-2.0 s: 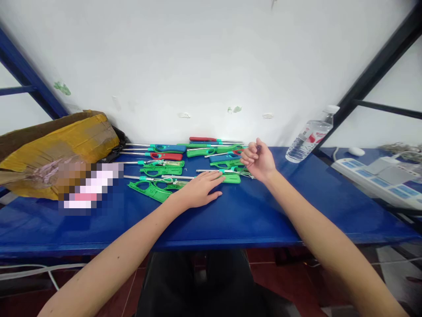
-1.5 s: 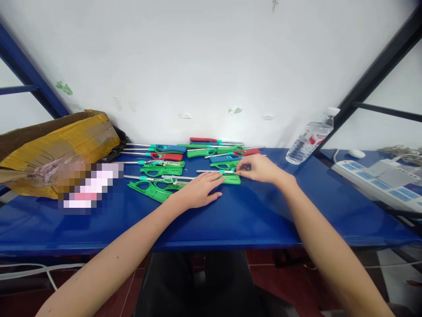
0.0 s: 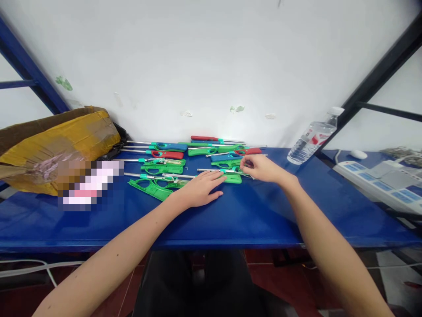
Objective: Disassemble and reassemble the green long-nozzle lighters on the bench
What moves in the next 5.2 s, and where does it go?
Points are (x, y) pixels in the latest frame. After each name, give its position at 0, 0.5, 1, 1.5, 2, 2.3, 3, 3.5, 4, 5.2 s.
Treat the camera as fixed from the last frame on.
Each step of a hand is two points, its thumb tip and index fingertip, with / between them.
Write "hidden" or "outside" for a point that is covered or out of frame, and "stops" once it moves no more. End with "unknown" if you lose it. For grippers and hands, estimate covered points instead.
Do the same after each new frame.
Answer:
small screwdriver: (249, 164) (230, 176) (252, 156) (246, 166) (248, 165) (247, 166) (273, 148) (267, 160) (266, 167) (267, 168)
right hand: (244, 169)/(243, 171) (224, 179)/(222, 179) (243, 150)/(239, 156) (255, 140)/(249, 146) (251, 140)/(246, 139) (249, 143)/(248, 145) (278, 131)/(263, 146) (265, 160)/(265, 162) (265, 169)/(266, 166) (224, 186)/(218, 178)

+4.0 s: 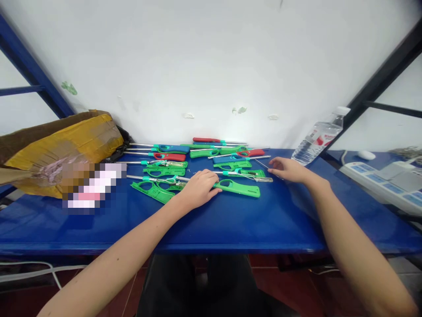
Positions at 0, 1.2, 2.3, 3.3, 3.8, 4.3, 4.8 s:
green long-nozzle lighter: (232, 187) (220, 183) (220, 182) (226, 179) (226, 182) (227, 181) (231, 183)
left hand: (221, 190)/(219, 185) (215, 189)/(216, 180) (211, 186)/(214, 178) (212, 184)/(212, 180) (219, 186)/(217, 182) (221, 186)/(218, 181) (225, 187)/(222, 184)
right hand: (268, 171)/(269, 167) (227, 188)/(220, 180) (228, 190)/(224, 177) (239, 185)/(233, 177) (231, 188)/(227, 175) (239, 181)/(226, 171) (240, 176)/(230, 164)

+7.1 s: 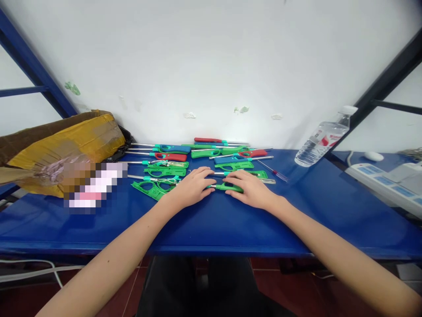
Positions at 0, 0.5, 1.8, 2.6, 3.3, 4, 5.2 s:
right hand: (227, 192)/(223, 181) (224, 189)/(220, 185) (227, 185)/(223, 185) (231, 187)/(227, 189) stops

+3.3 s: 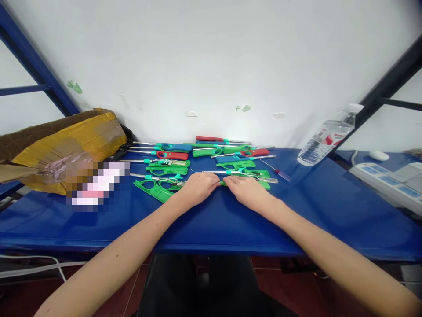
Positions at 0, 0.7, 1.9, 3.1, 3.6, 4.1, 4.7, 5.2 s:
right hand: (233, 185)/(227, 184) (231, 186)/(226, 186) (233, 184)/(228, 185) (231, 184)/(226, 183) (235, 186)/(234, 177) unknown

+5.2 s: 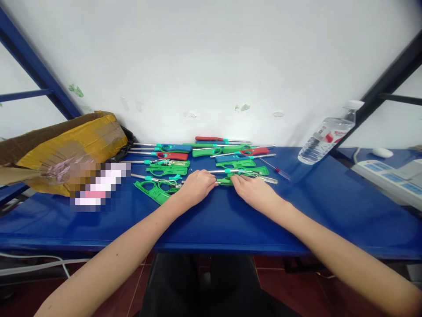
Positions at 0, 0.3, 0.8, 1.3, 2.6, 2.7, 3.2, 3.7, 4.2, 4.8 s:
green long-nozzle lighter: (225, 181) (224, 182) (229, 184) (230, 183) (238, 188) (238, 187) (238, 188) (240, 191) stops
green lighter casing half: hidden hidden (237, 171) (234, 168) (239, 175) (239, 174) (243, 177) (247, 180) (256, 182) (256, 182)
left hand: (217, 184)/(214, 187) (216, 183)/(214, 186) (217, 185)/(215, 186) (216, 184)/(214, 185) (225, 194)/(224, 192) (225, 193)/(224, 191) (224, 192)/(224, 190) (227, 198)/(228, 188) (224, 196)/(229, 186) (227, 198)/(228, 183)
right hand: (242, 183)/(237, 184) (242, 183)/(237, 184) (246, 178)/(238, 172) (241, 172)/(235, 169) (242, 172)/(239, 175) (241, 170)/(240, 173) (237, 173)/(245, 181) (239, 172)/(243, 178) (251, 162)/(251, 169) (243, 189)/(238, 190)

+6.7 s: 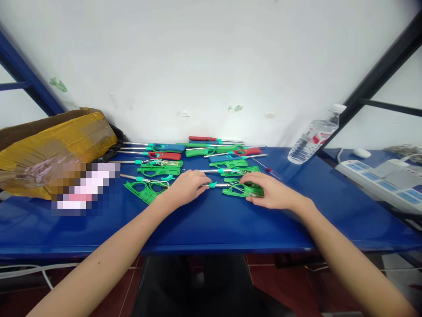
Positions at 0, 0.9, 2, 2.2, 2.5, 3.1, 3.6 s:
small screwdriver: (268, 169) (268, 169) (264, 167) (265, 166) (231, 166) (199, 162) (209, 167)
green long-nozzle lighter: (236, 189) (237, 188) (246, 187) (246, 187) (246, 187) (246, 187) (255, 190)
left hand: (207, 186)/(211, 185) (202, 180)/(202, 176) (202, 181)/(203, 176) (197, 178)/(199, 172) (185, 198)/(190, 180) (187, 193)/(191, 187) (188, 194)/(190, 186)
right hand: (249, 198)/(239, 185) (230, 194)/(223, 182) (263, 168)/(264, 169) (269, 167)/(267, 168) (245, 164)/(241, 164) (205, 163)/(203, 164) (214, 167)/(212, 169)

